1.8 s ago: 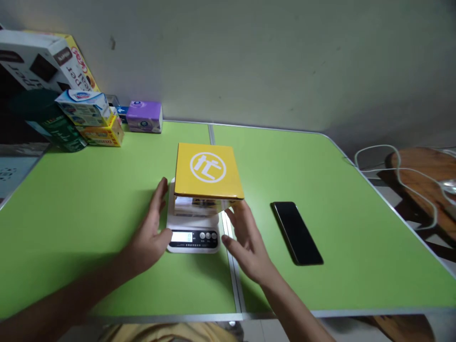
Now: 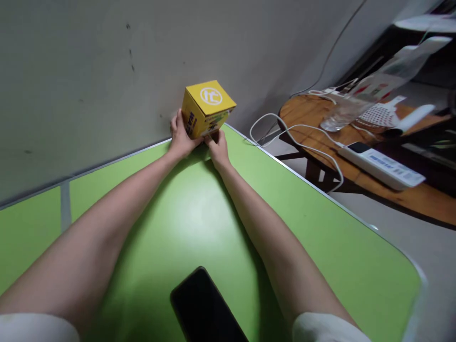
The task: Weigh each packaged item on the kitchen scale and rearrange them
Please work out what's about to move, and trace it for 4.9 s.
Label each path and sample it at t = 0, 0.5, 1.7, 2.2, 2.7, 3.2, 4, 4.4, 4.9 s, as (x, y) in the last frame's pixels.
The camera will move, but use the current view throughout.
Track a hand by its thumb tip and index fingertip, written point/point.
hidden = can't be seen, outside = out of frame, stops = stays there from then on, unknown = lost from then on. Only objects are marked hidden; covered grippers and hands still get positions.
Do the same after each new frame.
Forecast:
yellow WATER box: (207, 109) (202, 109) (203, 120) stops
left hand: (201, 140)/(180, 112) (192, 148)/(193, 137) (190, 156)/(193, 149) (82, 290)/(98, 244) outside outside unknown
right hand: (204, 135)/(209, 128) (198, 134)/(209, 122) (201, 151)/(200, 141) (71, 288)/(81, 256) outside outside unknown

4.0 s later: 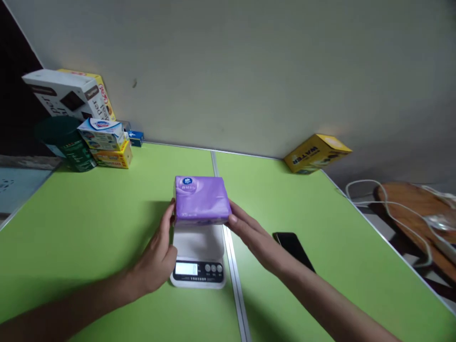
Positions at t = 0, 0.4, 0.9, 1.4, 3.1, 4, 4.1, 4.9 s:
purple tissue pack: (202, 199) (201, 219) (201, 219) (252, 207) (317, 178) stops
white and blue soap box: (101, 129) (101, 129) (101, 129) (101, 129) (101, 129) (101, 129) (105, 132) (203, 219)
left hand: (174, 243)/(173, 204) (172, 256)/(164, 211) (174, 261)/(168, 215) (248, 261)/(227, 214) (314, 205)/(305, 188) (122, 162)/(128, 145) (106, 151)/(114, 134) (195, 236)/(197, 201)
right hand: (226, 211)/(216, 193) (242, 227)/(237, 206) (241, 235)/(229, 215) (297, 238)/(287, 202) unknown

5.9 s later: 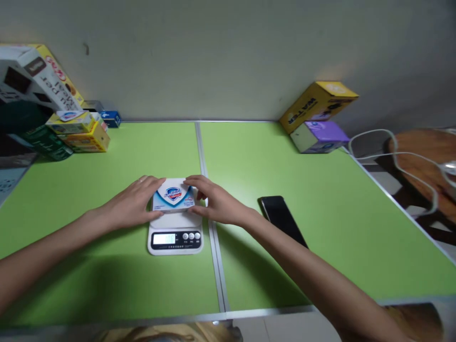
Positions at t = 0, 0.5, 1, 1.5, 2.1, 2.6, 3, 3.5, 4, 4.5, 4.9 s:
white and blue soap box: (173, 196) (233, 165) (335, 171) (331, 152) (319, 156) stops
yellow and white soap box: (71, 121) (71, 121) (71, 121) (71, 121) (71, 121) (71, 121) (71, 121) (69, 125) (153, 180) (173, 198) (173, 198)
left hand: (161, 211)/(165, 183) (228, 180)/(222, 160) (326, 180)/(322, 161) (319, 160)/(321, 156) (314, 165)/(317, 162) (236, 175)/(241, 164) (116, 165)/(124, 153) (77, 147)/(78, 128) (143, 199)/(142, 165) (155, 214)/(153, 175) (152, 214)/(153, 179)
right hand: (189, 209)/(179, 186) (257, 177)/(254, 156) (347, 173)/(345, 169) unknown

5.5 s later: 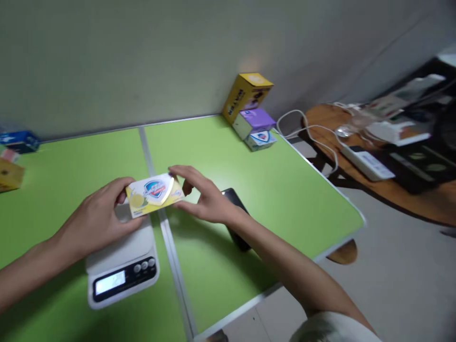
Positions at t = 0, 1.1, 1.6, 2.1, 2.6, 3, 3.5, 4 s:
yellow and white soap box: (155, 193) (270, 131) (269, 131) (265, 133) stops
orange laundry soap pack: (10, 172) (10, 172) (10, 172) (10, 172) (10, 172) outside (8, 187) (92, 219)
left hand: (144, 211)/(140, 187) (265, 142)/(258, 131) (265, 142)/(257, 132) (237, 165)/(241, 158) (52, 204)/(61, 189) outside outside (66, 253)/(65, 213)
right hand: (174, 205)/(167, 173) (285, 130)/(275, 134) (285, 130)/(278, 133) (255, 156)/(256, 160) (68, 208)/(82, 203) (3, 206)/(6, 193) (9, 199)/(9, 171) (102, 235)/(88, 201)

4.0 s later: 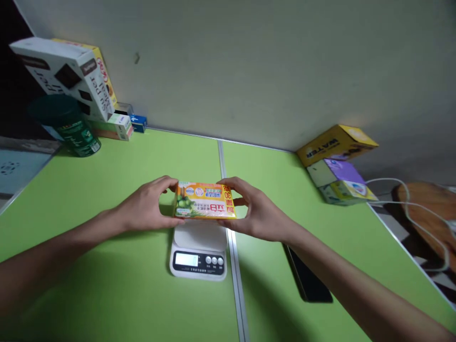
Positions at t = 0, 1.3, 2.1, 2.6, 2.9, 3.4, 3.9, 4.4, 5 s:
orange laundry soap pack: (205, 201) (193, 207) (402, 236) (384, 209) (383, 208) (377, 207) (367, 206) stops
left hand: (180, 219)/(179, 187) (186, 222)/(188, 195) (381, 245)/(375, 221) (358, 220)/(360, 213) (358, 219)/(360, 213) (360, 223)/(356, 213) (287, 220)/(293, 216) (119, 172)/(121, 163) (83, 160)/(62, 141)
right hand: (218, 219)/(212, 187) (224, 233)/(219, 186) (432, 244)/(420, 244) (422, 215)/(394, 215) (418, 213)/(393, 212) (422, 217)/(397, 218) (315, 223)/(309, 224) (124, 181)/(119, 166) (89, 155)/(103, 134)

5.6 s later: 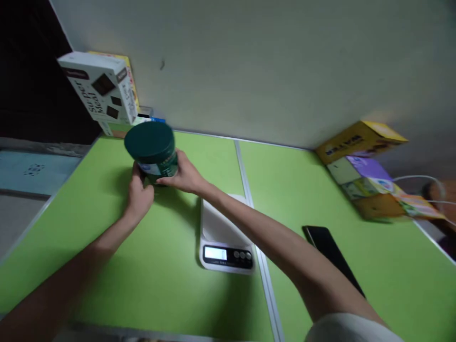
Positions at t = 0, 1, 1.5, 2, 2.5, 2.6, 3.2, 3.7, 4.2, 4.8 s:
dark green lidded tub: (152, 152) (246, 201) (241, 199) (295, 203) (455, 272) (451, 263) (415, 231) (389, 234) (389, 234) hidden
left hand: (152, 187)/(146, 158) (195, 223)/(196, 183) (200, 228)/(202, 187) (311, 247)/(298, 194) (424, 295)/(423, 254) (425, 293)/(423, 251) (414, 274)/(405, 238) (399, 266)/(395, 237) (290, 216)/(305, 208) (133, 143)/(132, 128)
right hand: (156, 184)/(166, 151) (265, 246)/(275, 190) (254, 247)/(270, 183) unknown

